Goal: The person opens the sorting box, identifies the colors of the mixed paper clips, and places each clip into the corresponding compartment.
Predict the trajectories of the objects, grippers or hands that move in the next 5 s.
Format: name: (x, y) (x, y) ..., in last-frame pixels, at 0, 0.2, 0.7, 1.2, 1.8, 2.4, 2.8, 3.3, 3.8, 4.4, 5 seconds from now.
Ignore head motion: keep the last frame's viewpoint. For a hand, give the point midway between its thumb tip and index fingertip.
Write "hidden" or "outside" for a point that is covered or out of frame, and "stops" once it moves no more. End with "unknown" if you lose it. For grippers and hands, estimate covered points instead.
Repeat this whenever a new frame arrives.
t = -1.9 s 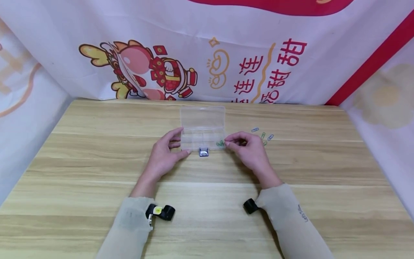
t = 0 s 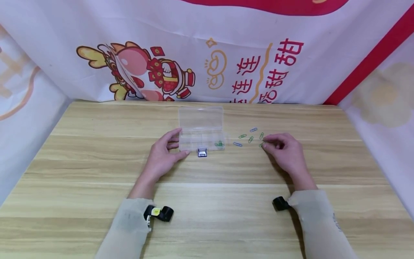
green paper clip: (262, 145) (261, 144) (260, 144) (260, 145) (260, 144) (260, 144) (260, 145) (262, 140) (264, 132) (262, 134) (232, 138)
right hand: (261, 142) (261, 142) (261, 144) (261, 145) (262, 144) (262, 145) (261, 146) (262, 140) (265, 132) (261, 133) (232, 138)

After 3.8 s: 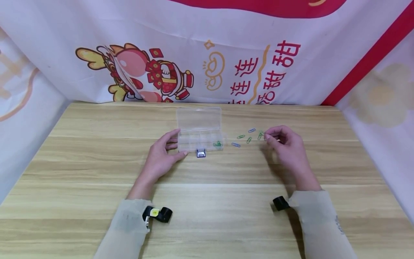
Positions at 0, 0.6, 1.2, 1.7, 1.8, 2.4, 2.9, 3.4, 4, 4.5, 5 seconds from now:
green paper clip: (262, 133) (260, 135) (230, 139) (220, 139) (220, 139) (219, 142) (219, 143) (219, 143) hidden hidden hidden
right hand: (263, 133) (259, 134) (230, 138) (221, 139) (221, 139) (220, 142) (221, 143) (221, 143) (225, 141) (260, 133) (248, 138)

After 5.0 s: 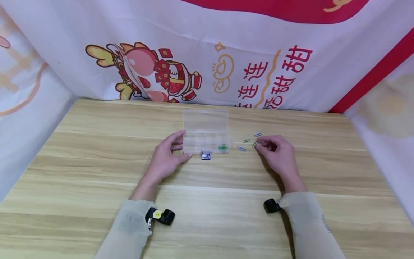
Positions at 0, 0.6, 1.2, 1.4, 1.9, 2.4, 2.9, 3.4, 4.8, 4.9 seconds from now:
green paper clip: (254, 145) (253, 145) (255, 141) (260, 133) (253, 133) (225, 142) (224, 146) hidden hidden hidden
right hand: (254, 142) (253, 145) (257, 140) (260, 134) (252, 134) (225, 142) (224, 143) (223, 144) (258, 135) (259, 136)

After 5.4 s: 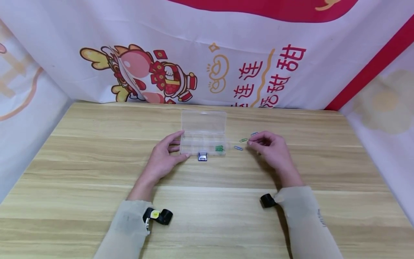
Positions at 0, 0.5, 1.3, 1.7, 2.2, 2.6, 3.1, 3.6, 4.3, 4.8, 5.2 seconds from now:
blue paper clip: (239, 148) (237, 148) (239, 146) (243, 135) (233, 135) (222, 135) (220, 136) (220, 137) (218, 141) stops
right hand: (246, 141) (238, 147) (240, 145) (243, 137) (234, 136) (223, 136) (222, 137) (222, 137) (222, 138) (241, 133) (272, 131)

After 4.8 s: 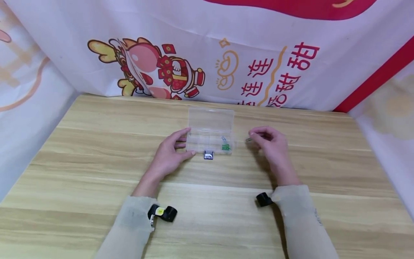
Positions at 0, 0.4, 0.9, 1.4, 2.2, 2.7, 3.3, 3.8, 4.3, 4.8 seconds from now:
blue paper clip: (276, 142) (276, 142) (276, 142) (276, 142) (274, 140) (275, 137) (258, 135) (236, 135) (229, 134) (226, 138)
right hand: (248, 132) (280, 131) (280, 135) (275, 139) (275, 141) (275, 139) (257, 137) (237, 138) (231, 137) (231, 138)

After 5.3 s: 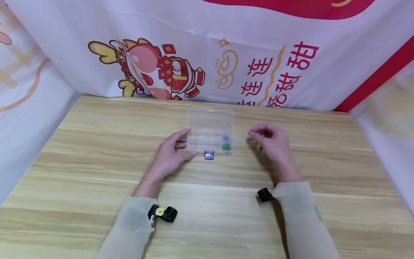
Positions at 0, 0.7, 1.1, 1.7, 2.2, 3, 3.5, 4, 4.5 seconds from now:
blue paper clip: (261, 132) (261, 132) (261, 133) (260, 134) (260, 133) (263, 126) (261, 126) (240, 130) (228, 135)
right hand: (248, 132) (264, 131) (261, 132) (260, 134) (260, 133) (262, 126) (260, 127) (240, 131) (229, 135)

